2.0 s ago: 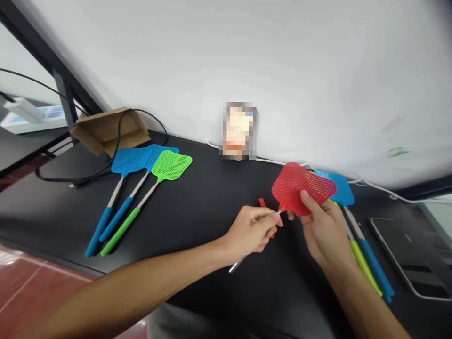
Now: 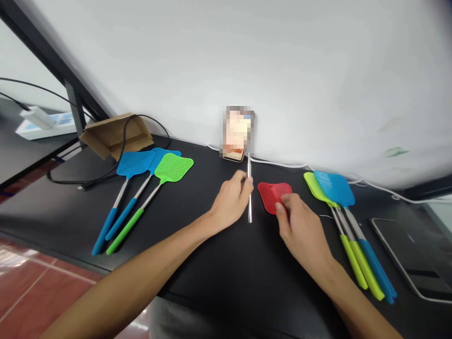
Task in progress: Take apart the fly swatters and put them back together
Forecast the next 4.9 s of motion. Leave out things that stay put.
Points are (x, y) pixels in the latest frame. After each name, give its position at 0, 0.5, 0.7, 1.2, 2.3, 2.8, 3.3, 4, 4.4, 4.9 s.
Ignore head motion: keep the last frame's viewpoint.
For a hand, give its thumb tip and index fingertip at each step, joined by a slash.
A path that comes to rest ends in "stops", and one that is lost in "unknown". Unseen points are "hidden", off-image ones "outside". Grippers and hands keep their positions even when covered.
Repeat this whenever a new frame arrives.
red handle grip: (278, 196) (279, 198) (280, 199) (280, 200) (277, 208) (279, 215) (240, 229) (224, 243) (227, 248) (224, 249)
telescopic metal rod: (249, 188) (230, 170) (235, 174) (235, 174) (249, 182) (250, 187) (254, 183) (299, 204) (271, 210) (333, 216)
left hand: (251, 180)/(249, 188) (228, 158)/(224, 172) (234, 162)/(229, 173) (234, 162)/(230, 174) (256, 178)/(259, 189) (255, 180)/(255, 190) (257, 181)/(256, 200) (283, 212)/(265, 230) (279, 207)/(266, 226) (290, 229)/(271, 245)
right hand: (277, 206)/(279, 206) (280, 205)/(279, 199) (281, 205)/(280, 199) (280, 206)/(279, 200) (272, 211)/(273, 203) (273, 215)/(272, 214) (272, 208)/(274, 218) (333, 181)/(329, 188) (289, 193)/(284, 203) (404, 184)/(415, 194)

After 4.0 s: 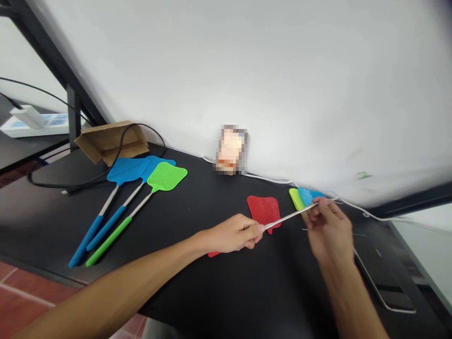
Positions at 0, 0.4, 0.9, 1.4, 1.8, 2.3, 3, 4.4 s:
red mesh swatter head: (264, 211) (264, 211) (264, 211) (264, 211) (264, 211) (275, 204) (292, 190) (290, 191)
red handle grip: (214, 253) (215, 259) (216, 262) (218, 265) (228, 254) (230, 256) (226, 261) (223, 261)
telescopic metal rod: (284, 218) (260, 224) (313, 230) (261, 224) (253, 215) (257, 217) (261, 226) (258, 228)
left hand: (270, 226)/(253, 242) (267, 221)/(254, 238) (275, 242)/(258, 258) (264, 220)/(256, 242) (257, 206)/(257, 226) (262, 213)/(265, 223) (269, 225)/(273, 230) (265, 221)/(274, 231)
right hand: (313, 199)/(310, 204) (276, 207)/(272, 217) (369, 204)/(377, 213) (267, 215)/(261, 221) (277, 203)/(277, 202) (272, 208)/(275, 212) (290, 203)/(287, 215) (286, 205)/(283, 215)

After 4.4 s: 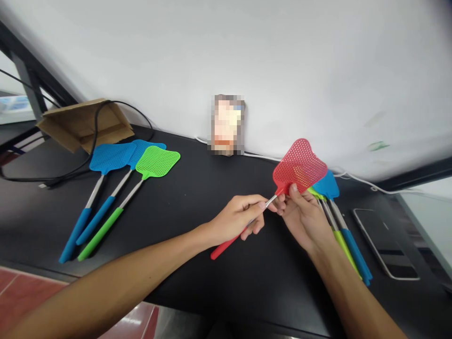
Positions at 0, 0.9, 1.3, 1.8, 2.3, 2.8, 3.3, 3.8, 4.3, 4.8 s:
red mesh swatter head: (299, 167) (318, 173) (297, 175) (286, 164) (288, 173) (288, 173) (252, 153) (325, 175) (322, 174) (322, 174)
red handle grip: (224, 247) (219, 246) (224, 245) (219, 250) (224, 256) (227, 253) (278, 226) (303, 234) (326, 241) (348, 248)
telescopic metal rod: (260, 211) (261, 216) (257, 214) (252, 209) (256, 216) (255, 215) (268, 203) (336, 206) (334, 208) (333, 210)
green mesh swatter head: (157, 162) (157, 162) (157, 162) (157, 162) (157, 162) (157, 162) (157, 162) (157, 162) (157, 162) (179, 151)
green handle grip: (101, 233) (101, 233) (101, 233) (101, 233) (101, 233) (101, 233) (101, 233) (101, 233) (124, 255) (157, 286)
telescopic metal rod: (132, 193) (132, 193) (132, 193) (132, 193) (132, 193) (132, 193) (132, 193) (132, 193) (132, 193) (170, 207)
left hand: (268, 203)/(278, 212) (268, 210)/(278, 224) (268, 205)/(276, 217) (263, 199)/(263, 213) (267, 204)/(266, 221) (269, 201)/(271, 217) (269, 198)/(271, 197) (274, 220)/(278, 223) (132, 207)/(127, 195) (174, 222)/(182, 218)
right hand: (291, 184)/(287, 195) (297, 194)/(289, 210) (282, 194)/(284, 207) (309, 181)/(270, 188) (284, 193)/(285, 207) (282, 194)/(277, 207) (266, 216)/(265, 220) (347, 217)/(346, 229) (303, 190)/(304, 188) (258, 193)/(252, 198)

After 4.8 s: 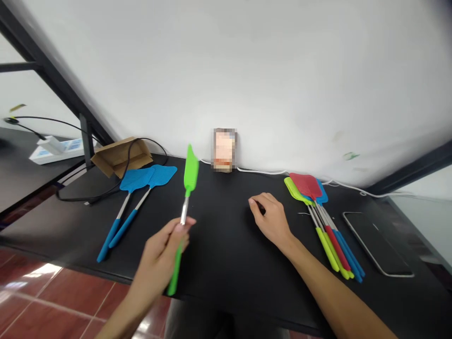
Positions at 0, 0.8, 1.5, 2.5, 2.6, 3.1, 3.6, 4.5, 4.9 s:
green mesh swatter head: (191, 169) (207, 161) (200, 155) (273, 181) (268, 183) (315, 165) (260, 192) stops
green handle grip: (175, 268) (247, 203) (247, 200) (259, 219) (259, 219) (259, 219) (259, 219) (257, 208) (257, 207)
telescopic metal rod: (184, 211) (231, 186) (226, 181) (240, 221) (236, 227) (238, 225) (225, 209) (231, 224) (234, 217)
left hand: (188, 221)/(193, 220) (241, 190)/(244, 199) (231, 176)/(233, 185) (253, 208)/(256, 209) (253, 205)/(253, 212) (250, 203)/(249, 213) (235, 186)/(230, 181) (239, 207)/(227, 217) (240, 209)/(227, 216)
right hand: (252, 200)/(249, 205) (250, 203)/(246, 215) (249, 210)/(244, 201) (267, 194)/(266, 206) (263, 196)/(263, 208) (300, 178)/(303, 192) (256, 205)/(265, 206) (251, 218)/(262, 222) (252, 216)/(263, 220)

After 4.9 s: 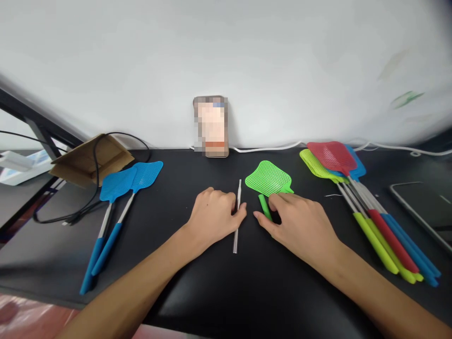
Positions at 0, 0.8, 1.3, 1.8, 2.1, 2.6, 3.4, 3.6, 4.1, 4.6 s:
green handle grip: (266, 208) (257, 201) (256, 204) (257, 202) (254, 210) (252, 210) (213, 280) (197, 269) (171, 276) (161, 281)
telescopic metal rod: (237, 217) (212, 173) (215, 175) (221, 179) (223, 180) (227, 186) (243, 207) (259, 211) (287, 195) (337, 193)
left hand: (243, 203)/(229, 215) (213, 168)/(211, 174) (216, 171)/(213, 175) (230, 178)/(228, 181) (227, 173)/(234, 184) (237, 183)/(239, 192) (256, 204)/(251, 223) (264, 216)/(250, 243) (265, 216)/(245, 235) (269, 231)/(246, 246)
right hand: (261, 211)/(276, 213) (266, 202)/(265, 198) (266, 202)/(264, 197) (266, 203)/(266, 195) (265, 209)/(263, 203) (267, 210)/(263, 210) (258, 206)/(258, 218) (265, 203)/(256, 206) (326, 160)/(324, 169) (431, 135)/(429, 147)

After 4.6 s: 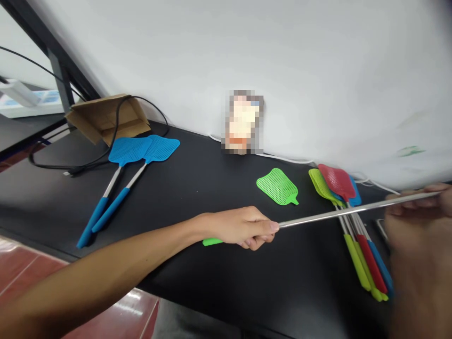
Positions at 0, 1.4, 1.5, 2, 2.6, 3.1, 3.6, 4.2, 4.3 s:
green mesh swatter head: (278, 186) (278, 186) (278, 186) (278, 186) (280, 193) (324, 178) (326, 173) stops
green handle grip: (213, 242) (209, 243) (210, 243) (218, 245) (231, 233) (232, 236) stops
telescopic metal rod: (346, 211) (330, 206) (327, 206) (270, 205) (267, 198) (271, 207) (276, 211) stops
left hand: (286, 228)/(257, 238) (280, 221)/(293, 228) (280, 221)/(292, 226) (274, 201)/(266, 206) (272, 196)/(272, 197) (275, 210)/(279, 215) (281, 218)/(286, 219) (280, 213)/(287, 219) (279, 214)/(287, 220)
right hand: (428, 184)/(424, 194) (390, 181)/(392, 189) (381, 181)/(383, 189) (291, 195)/(277, 201) (273, 193)/(291, 187) (331, 180)/(320, 182) (322, 185)/(321, 184) (319, 185)/(316, 187) (318, 186)/(316, 187)

